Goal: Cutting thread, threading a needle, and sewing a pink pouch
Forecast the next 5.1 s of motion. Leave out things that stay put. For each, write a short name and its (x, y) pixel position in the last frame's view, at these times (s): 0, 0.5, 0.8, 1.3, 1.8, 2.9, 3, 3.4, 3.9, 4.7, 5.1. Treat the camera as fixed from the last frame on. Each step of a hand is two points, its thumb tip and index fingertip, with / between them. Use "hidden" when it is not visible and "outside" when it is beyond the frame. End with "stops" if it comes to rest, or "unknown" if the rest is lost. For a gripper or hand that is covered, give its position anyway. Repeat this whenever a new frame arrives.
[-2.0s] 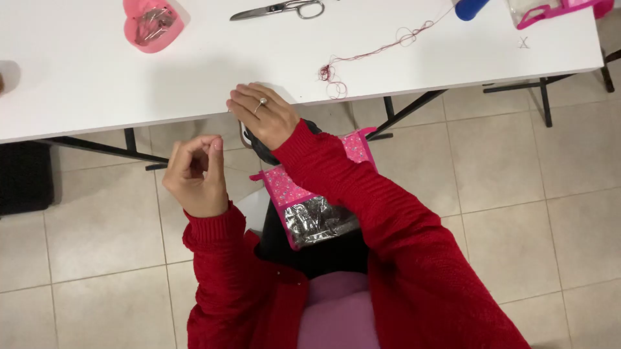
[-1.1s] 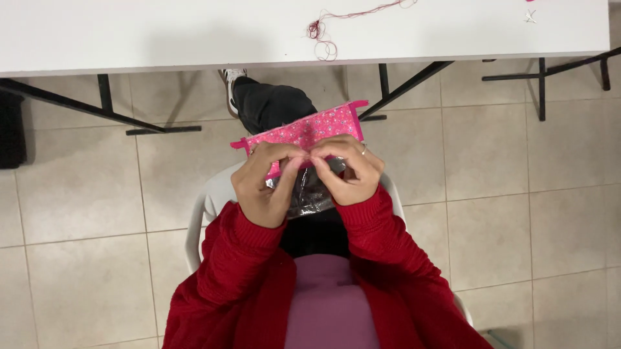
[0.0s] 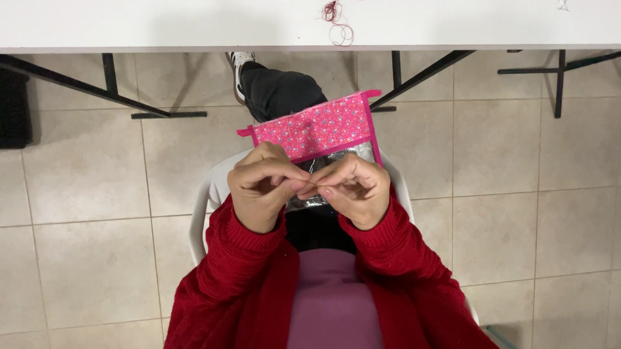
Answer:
sewing needle: (312, 182) (313, 184) (314, 184) (314, 184) (316, 188) (396, 153) (418, 146) (504, 147) hidden hidden hidden
length of thin sewing thread: hidden hidden hidden hidden hidden (308, 150) (296, 140) (294, 138) (386, 133) hidden hidden
left hand: (307, 181)/(303, 175) (308, 183)/(304, 177) (309, 184)/(305, 178) (309, 185)/(305, 178) (312, 192)/(306, 184) (214, 141)/(214, 142) (177, 132)/(177, 131) (74, 126)/(57, 129) (6, 116)/outside (264, 163)/(257, 168) (262, 169)/(262, 164)
right hand: (316, 192)/(320, 186) (317, 194)/(322, 188) (316, 195)/(322, 189) (318, 193)/(322, 188) (317, 198)/(323, 192) (394, 158)/(388, 153) (412, 156)/(407, 150) (487, 155)/(495, 146) (561, 148)/(568, 128) (284, 184)/(277, 150) (284, 174)/(284, 174)

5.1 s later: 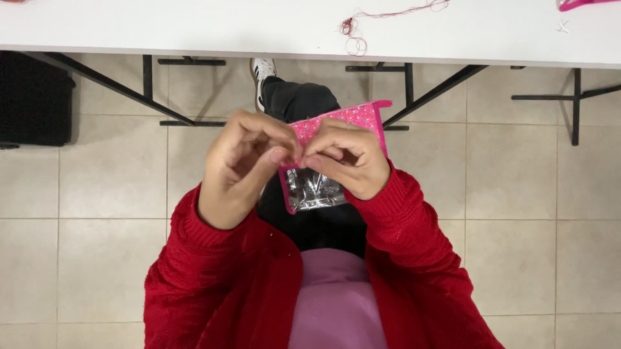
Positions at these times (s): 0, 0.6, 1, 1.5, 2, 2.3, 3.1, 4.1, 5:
left hand: (284, 148)/(285, 142) (315, 169)/(298, 157) (308, 160)/(307, 158) (293, 153)/(293, 153) (282, 144)/(282, 145) (248, 129)/(249, 120) (320, 173)/(327, 170) (312, 146)/(309, 146) (306, 128)/(307, 147)
right hand: (302, 160)/(302, 160) (317, 169)/(314, 168) (312, 168)/(313, 167) (308, 178)/(307, 173) (306, 182)/(307, 179) (318, 172)/(318, 171) (343, 154)/(336, 158) (335, 156)/(331, 157) (317, 166)/(315, 171)

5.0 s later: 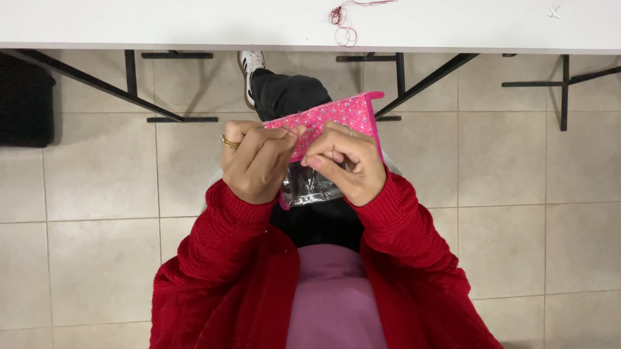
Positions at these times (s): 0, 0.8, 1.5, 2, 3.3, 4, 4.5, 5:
pink floral pouch with clear panel: (316, 148) (316, 148) (316, 148) (316, 148) (311, 128) (304, 175) (301, 170) (303, 168)
sewing needle: hidden hidden (491, 127) (579, 149) hidden hidden hidden hidden
left hand: (293, 123)/(295, 142) (307, 141)/(296, 158) (172, 125)/(173, 145) (237, 192)/(240, 184) (306, 164)/(305, 141) (337, 148)/(340, 139) (348, 140)/(348, 140) (353, 139)/(353, 139)
right hand: (305, 161)/(305, 167) (340, 119)/(336, 124) (482, 132)/(465, 128) (567, 151)/(558, 130) (334, 167)/(366, 165) (450, 124)/(433, 133) (422, 78)/(417, 81) (364, 129)/(363, 132)

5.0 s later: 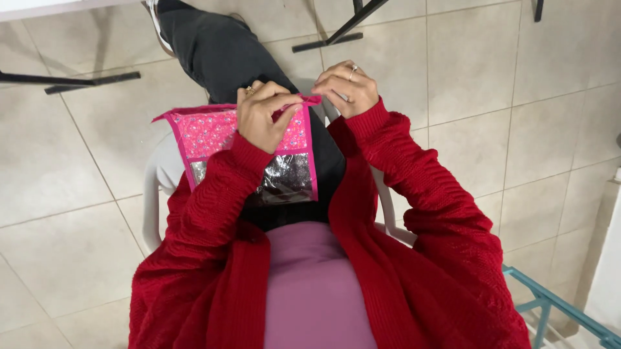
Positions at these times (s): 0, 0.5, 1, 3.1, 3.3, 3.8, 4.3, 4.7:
pink floral pouch with clear panel: (245, 155) (245, 155) (246, 154) (255, 144) (255, 144) (253, 148) stops
sewing needle: hidden hidden hidden (325, 99) (305, 102) (300, 99) hidden hidden
left hand: (302, 102)/(302, 102) (302, 100)/(301, 103) (300, 105)/(301, 105) (290, 90)/(288, 87) (288, 89)/(287, 90) (290, 89)/(290, 92) (290, 92)/(290, 93) (296, 91)/(291, 92)
right hand: (314, 86)/(313, 91) (310, 91)/(310, 95) (308, 94)/(307, 101) (338, 104)/(336, 96) (303, 109)/(302, 103) (306, 104)/(303, 99) (298, 97)/(299, 95) (289, 81)/(295, 82)

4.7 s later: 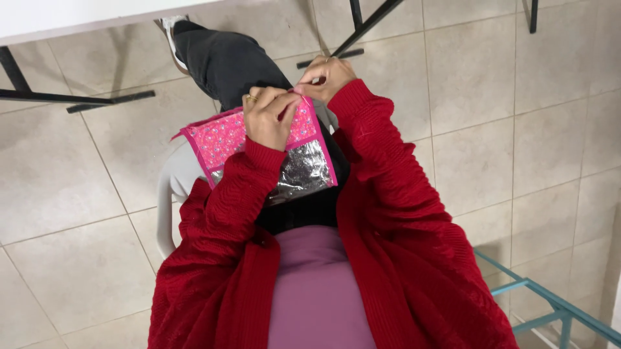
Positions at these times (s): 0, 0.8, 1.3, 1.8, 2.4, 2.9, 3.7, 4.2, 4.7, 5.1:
left hand: (301, 97)/(297, 97) (294, 98)/(295, 99) (294, 98)/(294, 100) (293, 96)/(290, 99) (293, 96)/(291, 97) (290, 96)/(292, 98) (290, 97)/(291, 97) (288, 93)/(288, 94) (296, 91)/(295, 94) (307, 88)/(301, 89)
right hand: (294, 88)/(300, 90) (480, 62)/(485, 62) (554, 47)/(563, 44) (301, 75)/(301, 81) (298, 82)/(299, 86) (296, 84)/(296, 88) (293, 102)/(292, 99) (480, 80)/(530, 111) unknown

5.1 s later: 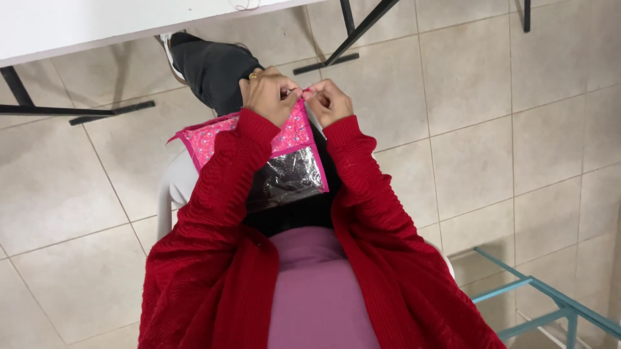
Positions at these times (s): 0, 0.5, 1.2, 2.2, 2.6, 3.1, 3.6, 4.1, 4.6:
left hand: (299, 92)/(294, 93) (301, 87)/(303, 85) (295, 80)/(297, 88) (286, 72)/(291, 77) (284, 73)/(289, 79) (282, 73)/(286, 80) (284, 74)/(288, 80) (297, 96)/(297, 95) (293, 97)/(294, 93)
right hand: (307, 96)/(311, 94) (298, 120)/(308, 79) (302, 101)/(299, 98) (299, 103)/(314, 95) (305, 98)/(304, 101) (303, 100)/(301, 101) (304, 101)/(302, 102) (305, 96)/(303, 94) (302, 95)/(302, 94)

